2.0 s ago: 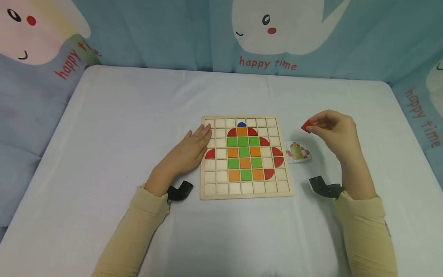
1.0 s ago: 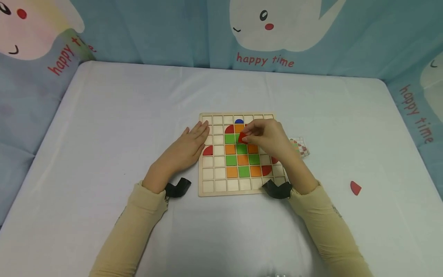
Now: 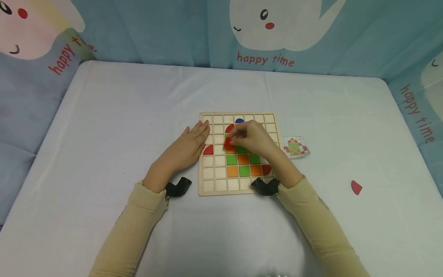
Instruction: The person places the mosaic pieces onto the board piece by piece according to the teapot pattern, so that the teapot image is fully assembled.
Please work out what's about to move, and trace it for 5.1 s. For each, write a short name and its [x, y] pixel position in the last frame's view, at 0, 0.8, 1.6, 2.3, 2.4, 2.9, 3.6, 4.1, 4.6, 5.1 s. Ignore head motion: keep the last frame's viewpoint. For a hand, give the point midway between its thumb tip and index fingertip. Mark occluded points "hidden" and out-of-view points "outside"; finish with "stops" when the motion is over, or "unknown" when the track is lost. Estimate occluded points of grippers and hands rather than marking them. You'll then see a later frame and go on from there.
red quarter-circle mosaic piece: [228, 143] [221, 149] stops
right hand: [225, 141] [216, 146] [244, 145] [299, 154] [303, 155] [331, 164] [358, 183] [352, 187] [351, 187] [345, 187]

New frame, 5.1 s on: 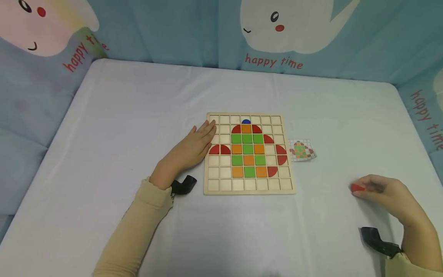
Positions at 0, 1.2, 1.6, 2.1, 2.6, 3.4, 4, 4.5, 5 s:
red quarter-circle mosaic piece: [356, 188] [304, 164] [291, 161] [274, 158] [252, 156] [227, 158] stops
right hand: [351, 192] [301, 166] [288, 163] [271, 160] [251, 157] [225, 156] [221, 160] [223, 159] [224, 151]

